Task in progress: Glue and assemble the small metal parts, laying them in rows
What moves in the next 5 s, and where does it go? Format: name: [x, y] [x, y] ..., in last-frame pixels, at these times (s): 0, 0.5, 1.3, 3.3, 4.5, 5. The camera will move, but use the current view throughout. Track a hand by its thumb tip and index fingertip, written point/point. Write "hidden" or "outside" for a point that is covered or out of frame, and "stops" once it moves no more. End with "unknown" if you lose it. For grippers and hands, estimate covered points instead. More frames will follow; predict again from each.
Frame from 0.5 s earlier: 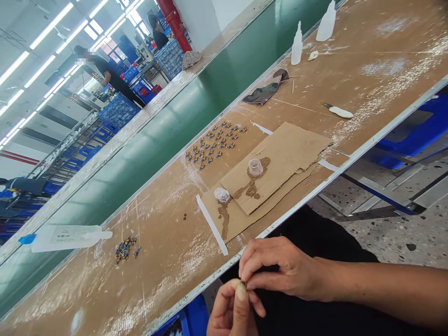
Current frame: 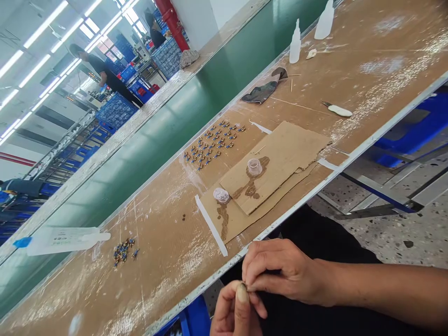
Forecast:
right hand: [251, 288]/[248, 288] [252, 289]/[244, 292] [286, 178]/[283, 174] unknown

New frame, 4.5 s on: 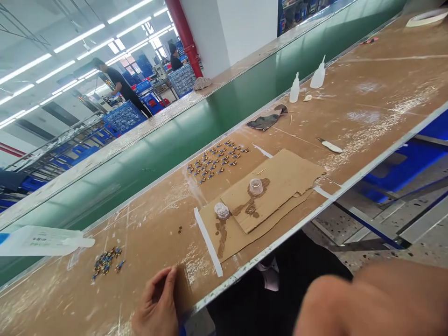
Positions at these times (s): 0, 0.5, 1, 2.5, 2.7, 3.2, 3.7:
left hand: [174, 270]/[170, 271] [174, 234]/[171, 237] [186, 225]/[186, 229] [212, 137]/[202, 149] unknown

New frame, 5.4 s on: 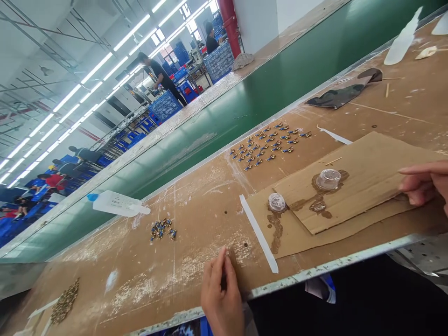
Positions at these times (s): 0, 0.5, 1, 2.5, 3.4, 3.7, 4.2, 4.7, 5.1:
small brass and blue metal part: [172, 233] [171, 233] [169, 232] [370, 149] [414, 143] [421, 142] [421, 145] [326, 175] [255, 235]
left hand: [224, 261]/[221, 248] [174, 235]/[176, 236] [178, 238]/[176, 235] [328, 163]/[311, 164] [358, 159]/[336, 161] [361, 159]/[340, 163] [362, 160]/[339, 163] [293, 185]/[269, 184] [241, 242]/[231, 244]

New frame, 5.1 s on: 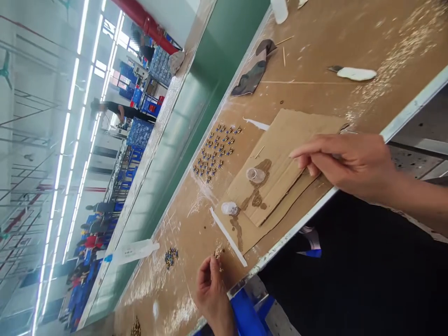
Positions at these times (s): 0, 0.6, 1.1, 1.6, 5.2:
small brass and blue metal part: [216, 254] [220, 252] [221, 250] [222, 249] [264, 300]
left hand: [215, 258]/[214, 259] [220, 254]/[219, 256] [222, 253]/[220, 255] [222, 251]/[221, 254] [260, 305]/[261, 305]
right hand: [313, 154]/[293, 161] [312, 155]/[292, 162] [317, 153]/[293, 161] [315, 154]/[292, 163] [273, 302]/[266, 301]

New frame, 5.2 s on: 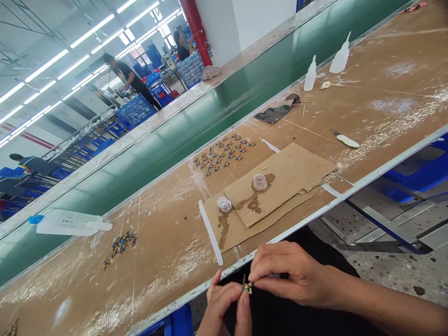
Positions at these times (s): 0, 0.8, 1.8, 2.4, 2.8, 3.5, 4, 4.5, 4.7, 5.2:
small brass and blue metal part: [247, 286] [195, 223] hidden hidden hidden hidden hidden hidden hidden hidden
small brass and blue metal part: [107, 263] [107, 263] [107, 263] [107, 263] [107, 266] [164, 229] [221, 193] [254, 172] [262, 170] [264, 170]
left hand: [239, 293]/[241, 293] [194, 229]/[191, 228] unknown
right hand: [259, 286]/[252, 285] [283, 219]/[273, 215] [285, 203]/[281, 196] unknown

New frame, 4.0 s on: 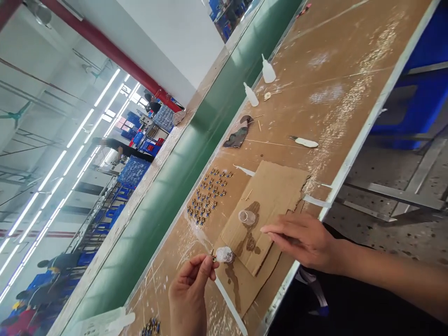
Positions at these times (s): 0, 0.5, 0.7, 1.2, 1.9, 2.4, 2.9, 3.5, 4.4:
small brass and blue metal part: [214, 255] [237, 216] [243, 211] [245, 210] [206, 237] [193, 288] [196, 286] [197, 283] [199, 279]
left hand: [213, 260]/[210, 260] [238, 217]/[233, 220] [245, 212]/[239, 216] [247, 210]/[243, 217] [209, 240]/[201, 243] [192, 288]/[190, 291] [195, 286]/[194, 288] [196, 283]/[195, 286] [199, 279]/[198, 286]
right hand: [274, 234]/[265, 232] [277, 228]/[268, 229] [278, 227]/[268, 227] [279, 226]/[269, 225] [280, 226]/[271, 225] [274, 236]/[265, 235] unknown

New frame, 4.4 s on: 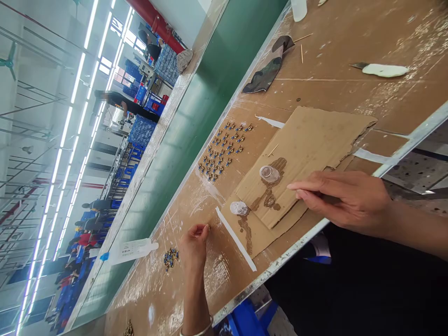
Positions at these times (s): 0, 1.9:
small brass and blue metal part: [209, 226] [281, 303]
right hand: [302, 192]/[291, 189] [292, 302]/[283, 299]

